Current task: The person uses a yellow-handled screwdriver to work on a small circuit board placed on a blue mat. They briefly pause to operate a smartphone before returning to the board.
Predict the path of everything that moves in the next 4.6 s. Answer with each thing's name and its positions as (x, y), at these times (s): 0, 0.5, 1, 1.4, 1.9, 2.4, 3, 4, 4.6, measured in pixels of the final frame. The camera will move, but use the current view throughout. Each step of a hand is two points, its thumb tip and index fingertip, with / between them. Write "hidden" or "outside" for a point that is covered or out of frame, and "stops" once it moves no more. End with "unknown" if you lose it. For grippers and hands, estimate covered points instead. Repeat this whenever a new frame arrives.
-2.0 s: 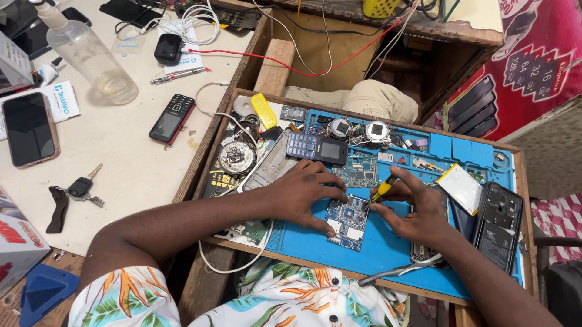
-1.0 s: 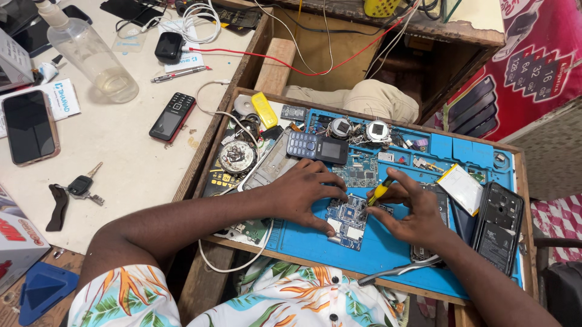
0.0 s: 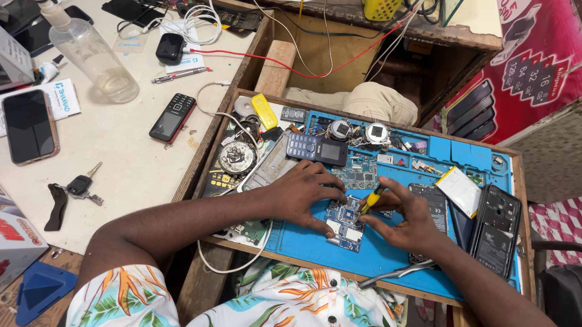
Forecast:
yellow-handled screwdriver: (373, 199) (376, 193) (383, 188) (387, 188) (378, 198) (379, 186) stops
left hand: (328, 240)/(342, 203) (328, 240)/(343, 202) (328, 240)/(341, 203) (325, 240)/(341, 206) (325, 245)/(343, 205) (326, 247)/(339, 212) (327, 166)/(325, 144) (263, 100)/(258, 95) (264, 111)/(258, 98)
right hand: (364, 222)/(380, 176) (367, 217)/(383, 171) (372, 210)/(396, 165) (394, 201)/(384, 174) (392, 208)/(368, 176) (388, 200)/(376, 179) (402, 184)/(403, 170) (462, 177)/(473, 174) (551, 193)/(565, 183)

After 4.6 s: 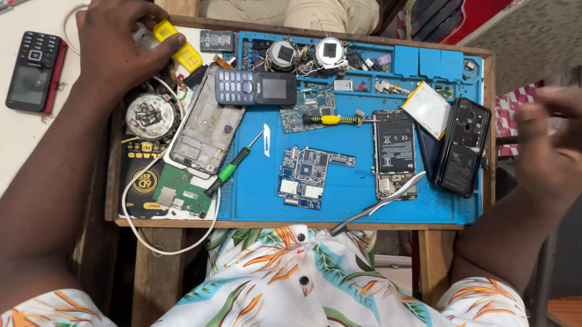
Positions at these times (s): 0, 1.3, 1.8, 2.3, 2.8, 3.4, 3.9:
grey toothbrush: (377, 205) (338, 159) (328, 164) (336, 178) (335, 168) (343, 160) (336, 179)
small blue circuit board: (304, 176) (301, 182) (299, 183) stops
left hand: (172, 47)/(160, 28) (281, 212)/(281, 153) (279, 214)/(282, 155) (279, 216)/(285, 160) (277, 217)/(284, 161) (278, 219)/(274, 162) (279, 217)/(268, 162)
right hand: (513, 110)/(529, 97) (351, 176)/(342, 166) (346, 176)/(333, 171) (343, 196)/(332, 189) (365, 185)/(336, 172) (367, 177)/(343, 163) (368, 193)/(340, 183)

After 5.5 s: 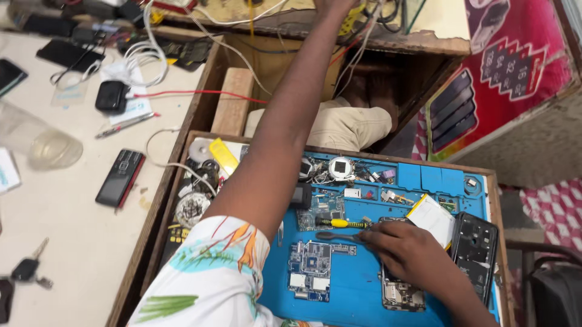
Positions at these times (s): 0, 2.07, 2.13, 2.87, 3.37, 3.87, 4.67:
grey toothbrush: (356, 238) (343, 229) stops
smartphone with white charging cable: hidden hidden hidden hidden (152, 35) (144, 34) (136, 35)
right hand: (377, 251)/(362, 234) (360, 239)/(350, 223) stops

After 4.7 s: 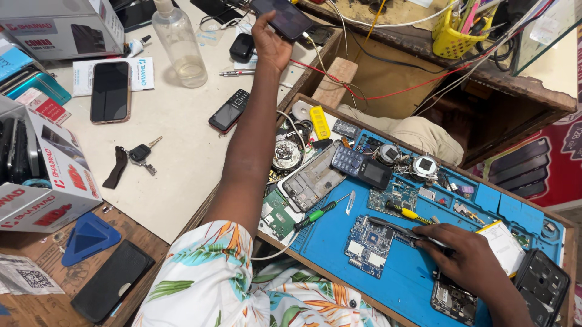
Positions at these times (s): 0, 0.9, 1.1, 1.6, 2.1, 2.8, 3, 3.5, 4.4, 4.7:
smartphone with white charging cable: (283, 16) (287, 20) (288, 20) (286, 16) (286, 19) (283, 19) (285, 15) (288, 15) (293, 22) (292, 19)
left hand: (271, 14)/(278, 5) (278, 13)/(295, 12) (281, 10)/(293, 11) (301, 31)/(277, 10) (279, 8)/(288, 9) (296, 21)/(285, 11) (302, 29)/(283, 10) (305, 33)/(283, 8) (283, 11)/(296, 11) (301, 32)/(288, 8)

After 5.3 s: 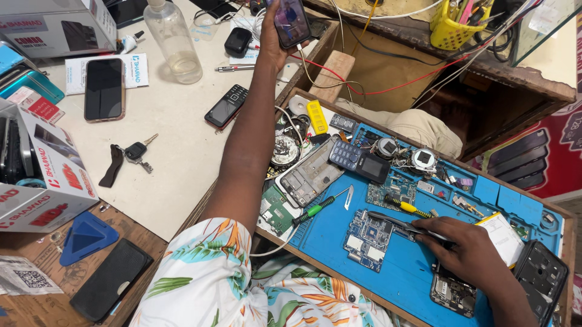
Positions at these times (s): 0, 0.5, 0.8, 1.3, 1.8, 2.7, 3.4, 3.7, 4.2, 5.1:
left hand: (275, 3)/(294, 6) (296, 22)/(287, 5) (283, 6)/(297, 7) (283, 8)/(299, 12) (288, 13)/(295, 12) (296, 19)/(297, 14) (292, 8)/(298, 11) (295, 24)/(291, 12) (285, 12)/(295, 11) (278, 5)/(295, 11)

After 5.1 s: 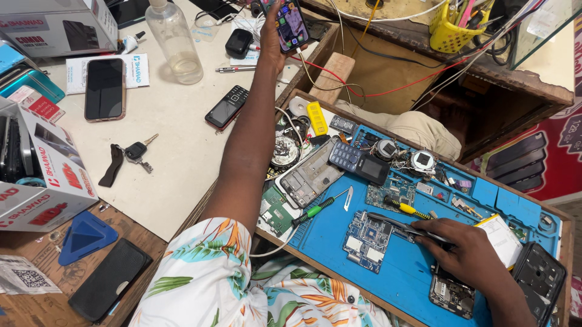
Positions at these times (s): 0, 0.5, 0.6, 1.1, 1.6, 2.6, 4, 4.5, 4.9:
left hand: (278, 7)/(294, 12) (271, 7)/(292, 10) (277, 12)/(292, 11) (285, 9)/(290, 8) (270, 3)/(295, 9) (290, 27)/(283, 7) (278, 9)/(294, 12) (281, 9)/(293, 11) (276, 10)/(293, 13)

